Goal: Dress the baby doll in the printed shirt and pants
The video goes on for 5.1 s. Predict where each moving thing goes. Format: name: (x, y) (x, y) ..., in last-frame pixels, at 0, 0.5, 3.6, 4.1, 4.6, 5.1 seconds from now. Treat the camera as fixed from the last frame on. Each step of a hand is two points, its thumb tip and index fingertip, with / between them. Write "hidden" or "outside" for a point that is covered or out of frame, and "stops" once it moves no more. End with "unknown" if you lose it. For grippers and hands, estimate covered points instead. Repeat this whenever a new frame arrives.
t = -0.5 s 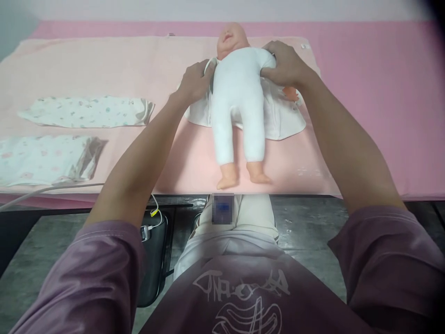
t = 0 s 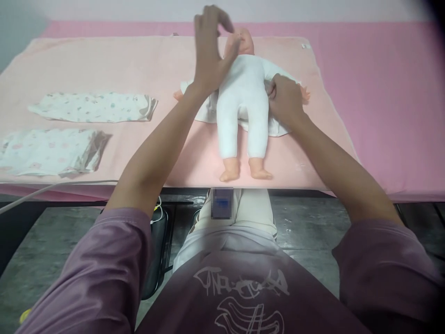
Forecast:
baby doll with white body: (243, 96) (250, 106) (239, 106) stops
printed baby shirt: (274, 104) (275, 96) (271, 90) (275, 91) (273, 91) (238, 86)
left hand: (244, 32)/(236, 35) (284, 78)/(283, 66) (198, 112)/(188, 112) (207, 113)/(195, 112) unknown
right hand: (258, 93)/(268, 97) (255, 90)/(262, 97) (277, 113)/(290, 116) (285, 102)/(288, 102) (293, 80)/(293, 84) (247, 125)/(242, 118)

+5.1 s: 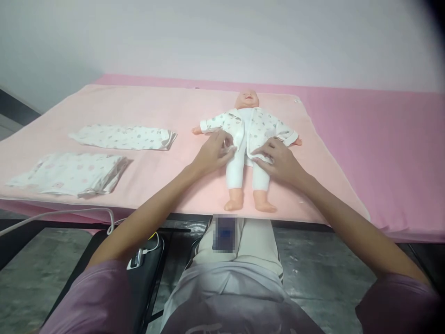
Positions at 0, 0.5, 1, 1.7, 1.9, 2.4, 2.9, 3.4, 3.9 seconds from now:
left hand: (236, 151)/(233, 148) (247, 112)/(249, 112) (208, 125)/(210, 125) (204, 120)/(204, 116) (205, 123)/(203, 118) (226, 158)/(219, 152) (224, 158)/(219, 154) (249, 144)/(248, 145) (251, 162)/(248, 152)
right hand: (255, 160)/(251, 154) (254, 106)/(260, 109) unknown

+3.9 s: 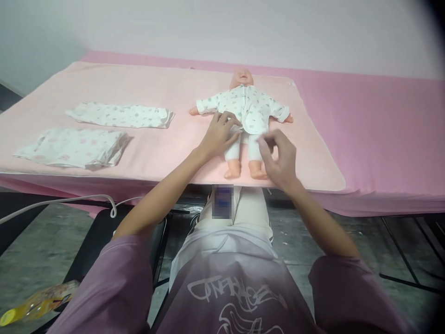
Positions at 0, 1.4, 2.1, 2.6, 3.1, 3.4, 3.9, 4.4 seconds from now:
left hand: (245, 135)/(242, 127) (238, 132)/(246, 128) (230, 134)/(235, 132) (143, 159)/(128, 151) (114, 151)/(89, 151) (115, 143)/(101, 140) (170, 128)/(163, 120) (150, 108)/(152, 106)
right hand: (258, 152)/(254, 152) (231, 196)/(229, 185) (251, 205)/(248, 200) (255, 205)/(252, 204) stops

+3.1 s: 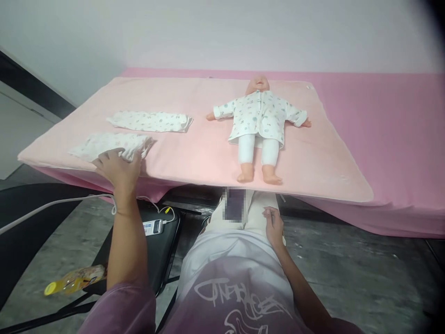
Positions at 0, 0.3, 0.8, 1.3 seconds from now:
left hand: (142, 152)/(122, 151) (142, 145)/(132, 142) (189, 132)/(183, 125) (174, 114)/(175, 112)

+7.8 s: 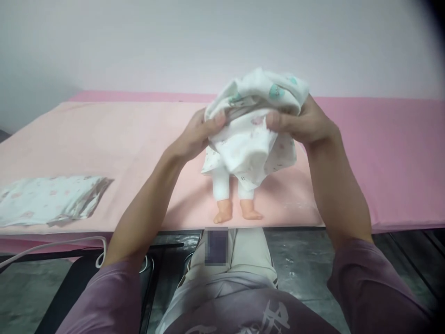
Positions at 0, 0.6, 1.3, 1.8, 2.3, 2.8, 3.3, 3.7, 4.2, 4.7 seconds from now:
printed baby pants: (254, 122) (246, 167) (230, 215) (231, 212) (236, 206) (239, 196) (242, 187) (242, 188) (245, 186) (249, 191)
left hand: (228, 119)/(234, 119) (235, 179)/(235, 168) (217, 217)/(219, 215) (213, 207)/(215, 206) (226, 207)/(221, 185) (242, 183)/(247, 178) (241, 180)/(248, 176) (242, 187)/(248, 177) (244, 186)/(248, 179) (237, 186)/(243, 176)
right hand: (256, 118)/(244, 116) (261, 175)/(253, 168) (234, 206)/(230, 195) (234, 202)/(234, 205) (243, 196)/(242, 189) (252, 176)/(257, 171) (257, 177)/(241, 175) (256, 192)/(245, 192) (258, 189)/(245, 188) (255, 195)/(241, 186)

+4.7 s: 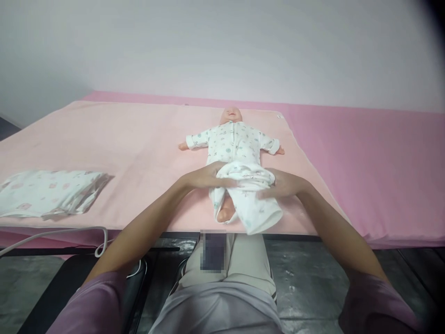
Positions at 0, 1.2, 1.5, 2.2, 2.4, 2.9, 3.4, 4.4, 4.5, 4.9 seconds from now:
printed baby pants: (248, 193) (253, 205) (257, 209) (252, 213) (248, 202) (250, 198) (243, 196) (239, 198) stops
left hand: (236, 187)/(243, 178) (248, 202)/(249, 196) (246, 207)/(249, 191) (250, 214)/(247, 195) (236, 204)/(235, 187) (247, 208)/(241, 192) (232, 180)/(233, 184) (241, 167)/(239, 171) (241, 167)/(240, 172) (219, 172)/(218, 181)
right hand: (255, 197)/(240, 187) (260, 208)/(262, 202) (267, 216)/(267, 208) (257, 212)/(252, 198) (250, 208)/(254, 193) (249, 170)/(252, 187) (232, 173)/(242, 169) (236, 165)/(236, 172) (235, 166)/(235, 172) (253, 174)/(250, 181)

